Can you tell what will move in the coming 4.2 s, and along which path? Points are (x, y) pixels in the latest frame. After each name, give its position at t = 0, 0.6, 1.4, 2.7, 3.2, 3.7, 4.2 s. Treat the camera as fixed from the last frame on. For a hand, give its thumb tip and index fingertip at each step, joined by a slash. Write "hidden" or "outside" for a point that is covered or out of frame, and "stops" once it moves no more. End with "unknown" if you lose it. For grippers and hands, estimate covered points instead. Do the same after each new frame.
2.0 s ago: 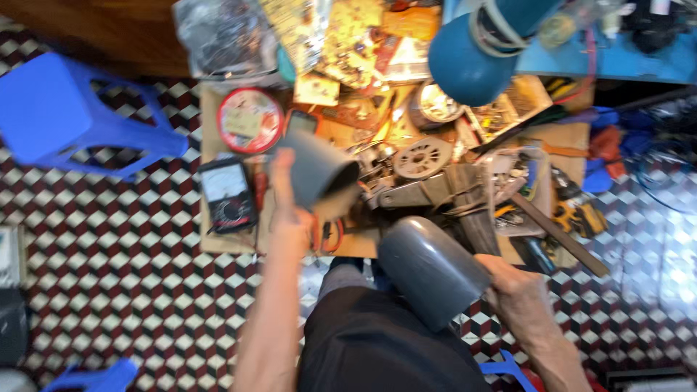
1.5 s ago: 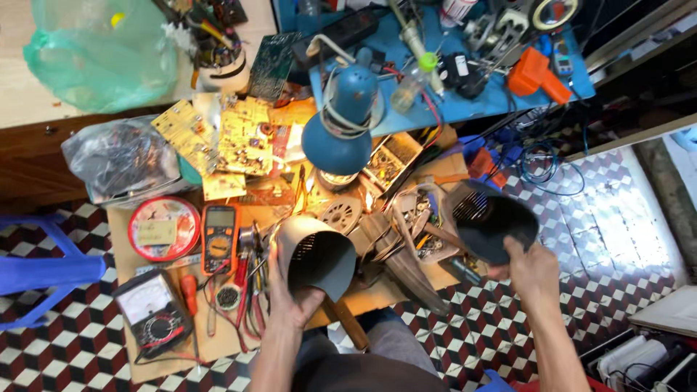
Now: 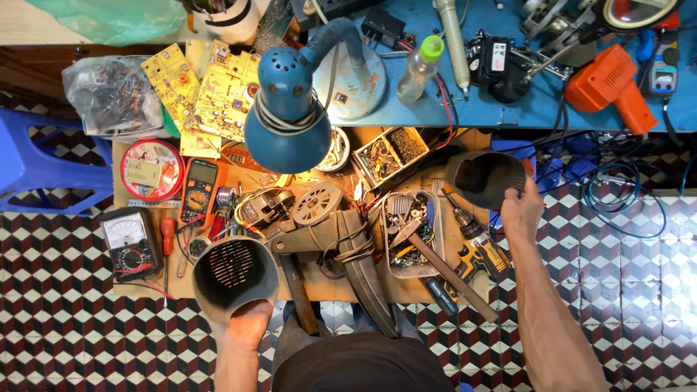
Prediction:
light gray motor cover: (235, 279) (262, 257) (149, 238) (83, 236) (225, 205) stops
dark gray motor cover: (486, 179) (446, 176) stops
wall fan body with motor: (348, 242) (348, 242) (348, 242) (321, 257) (357, 324) (372, 351) (374, 346)
left hand: (212, 269)/(225, 256) (234, 256)/(257, 240) (107, 248)/(116, 238) (83, 236)/(34, 226) (219, 198)/(187, 180) (229, 194)/(189, 174) (316, 216)/(297, 187)
right hand: (506, 184)/(508, 171) (484, 166)/(494, 156) (332, 248)/(339, 228) (254, 268)/(255, 230) (318, 324)/(337, 300) (353, 342)/(364, 330) (359, 337)/(369, 325)

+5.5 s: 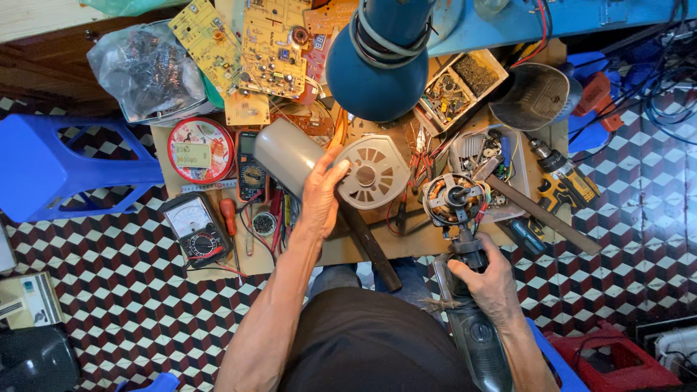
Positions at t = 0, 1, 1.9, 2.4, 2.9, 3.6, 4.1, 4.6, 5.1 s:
wall fan body with motor: (465, 281) (439, 287) (431, 289) (436, 297) (438, 267) (455, 285) (482, 287) (495, 279) (442, 270)
gray slotted motor plate: (370, 172) (407, 211) (404, 205) (406, 218) (422, 191) (471, 213) (503, 213) (548, 199) (459, 178)
round tin can of parts: (383, 102) (383, 102) (383, 102) (383, 102) (383, 102) (383, 102) (394, 103) (384, 147) (389, 171)
left hand: (346, 165)/(343, 148) (419, 171)/(423, 167) (416, 247)/(370, 170) (419, 258)/(375, 179) (284, 222)/(290, 225) (392, 138)/(358, 92) (399, 115)/(374, 66) (394, 168)/(369, 115) (394, 204)/(359, 145)
right hand: (453, 263)/(461, 244) (420, 268)/(429, 240) (414, 262)/(423, 236) (419, 269)/(427, 243) (427, 249)/(437, 232) (455, 272)/(466, 253) (480, 274)/(488, 255) (509, 266)/(514, 239) (449, 243)/(453, 215)

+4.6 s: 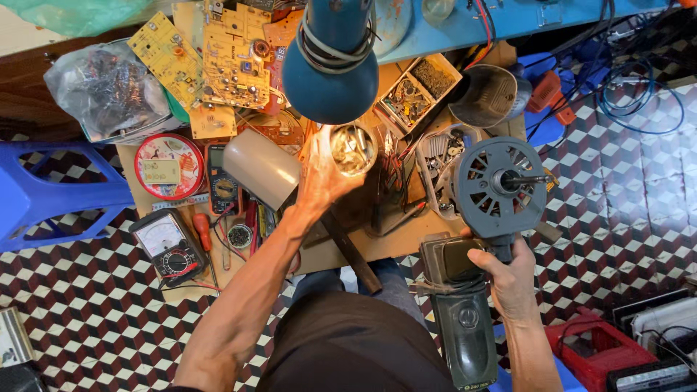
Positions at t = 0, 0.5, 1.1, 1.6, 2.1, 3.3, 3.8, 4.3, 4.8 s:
wall fan body with motor: (463, 267) (416, 262) (395, 244) (404, 238) (399, 238) (395, 238) (403, 232) (380, 216) (380, 216)
gray slotted motor plate: (500, 186) (416, 174) (355, 157) (366, 164) (359, 166) (359, 159) (358, 156) (339, 143) (339, 143)
round tin can of parts: (352, 150) (358, 174) (347, 182) (339, 168) stops
heavy dark-handled hammer: (348, 248) (348, 248) (348, 248) (348, 248) (348, 248) (330, 223) (313, 218) (317, 242) (317, 242)
left hand: (363, 170)/(334, 120) (367, 204)/(328, 149) (355, 207)/(328, 170) (355, 226)/(335, 203) (344, 201)/(323, 179) (358, 243)/(341, 240) (329, 242)/(297, 229) (440, 236)/(426, 214) (499, 145)/(474, 127)
right hand: (474, 253)/(478, 228) (418, 237)/(421, 210) (385, 216)/(384, 193) (394, 216)/(399, 197) (383, 207)/(395, 172) (376, 193)/(382, 174) (370, 194)/(382, 168) (580, 202)/(556, 202) (571, 143)/(563, 115)

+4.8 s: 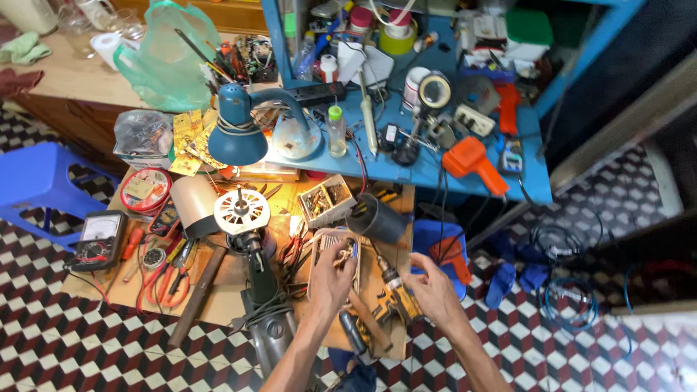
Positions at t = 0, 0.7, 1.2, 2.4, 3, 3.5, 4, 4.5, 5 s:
clear bottle with green cap: (337, 132) (336, 124) (349, 87) (345, 84) stops
beige soldering iron: (368, 118) (368, 118) (368, 118) (372, 76) stops
magnifying glass on stand: (428, 105) (428, 105) (427, 100) (435, 124) (436, 126) (458, 118) stops
black pump with white label: (390, 136) (390, 136) (390, 136) (390, 136) (390, 136) (390, 134) (368, 152) (361, 171) (400, 145)
left hand: (352, 258)/(343, 242) (349, 134)/(324, 119) (357, 101)/(340, 88) (377, 86)/(370, 100) (368, 140)/(358, 140) (403, 145)/(381, 145) (379, 166)/(359, 163) (372, 182)/(352, 181) (405, 153)/(381, 150)
right hand: (404, 276)/(409, 257) (419, 177)/(426, 168) (402, 155)/(403, 151) (411, 171)/(408, 162) (412, 163)/(409, 159) (420, 154)/(418, 154) (420, 156)/(418, 155) (421, 151)/(420, 149) (423, 145)/(423, 144)

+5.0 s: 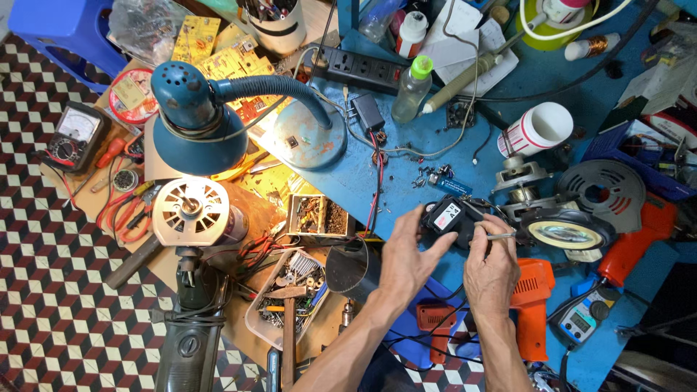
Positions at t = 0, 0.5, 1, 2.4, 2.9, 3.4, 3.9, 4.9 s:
slim wooden-handled hammer: (289, 338) hidden hidden (279, 370) outside outside outside (340, 317)
yellow cordless drill: (346, 318) (346, 318) (346, 318) (346, 318) (346, 318) (320, 383) outside outside
magnifying glass on stand: (547, 231) (536, 225) (535, 219) (507, 218) stops
black power adapter with wires: (368, 113) (368, 112) (357, 101) hidden hidden hidden hidden hidden
left hand: (445, 233)/(417, 204) (378, 183)/(371, 183) (359, 173)/(352, 167) outside/(273, 384) outside (329, 377)/(333, 342) outside/(316, 370) outside
right hand: (479, 231)/(480, 226) (478, 229)/(477, 225) (479, 229)/(480, 225) (354, 360)/(356, 375) (401, 373)/(397, 373) outside (369, 388)/(384, 378) (345, 303)/(357, 290)

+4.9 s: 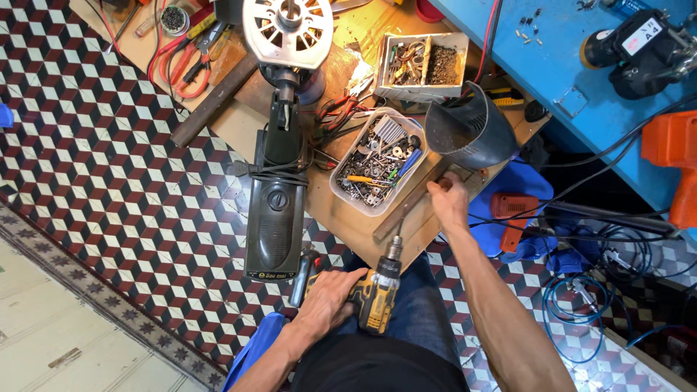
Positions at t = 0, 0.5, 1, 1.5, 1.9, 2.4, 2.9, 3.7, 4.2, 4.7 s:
yellow cordless drill: (363, 294) (392, 239) stops
small bag of white wall plugs: (389, 130) (389, 130) (389, 130) (389, 130) (395, 141) (371, 188) (371, 186) (376, 183) stops
left hand: (347, 308)/(364, 270) (378, 243)/(395, 216) (374, 210)/(374, 191) (391, 140)/(376, 116) (396, 152)/(385, 142) (371, 205)/(371, 200) (378, 207)/(370, 197) (381, 170)/(383, 165) (376, 163)/(383, 162) (373, 172)/(383, 175)
right hand: (427, 179)/(439, 168) (418, 223)/(419, 216) (426, 231)/(436, 218) (422, 215)/(424, 206) (432, 215)/(432, 207) (408, 176)/(406, 170) (371, 151)/(369, 138) (402, 150)/(401, 144) (397, 151)/(395, 149) (386, 133)/(396, 135)

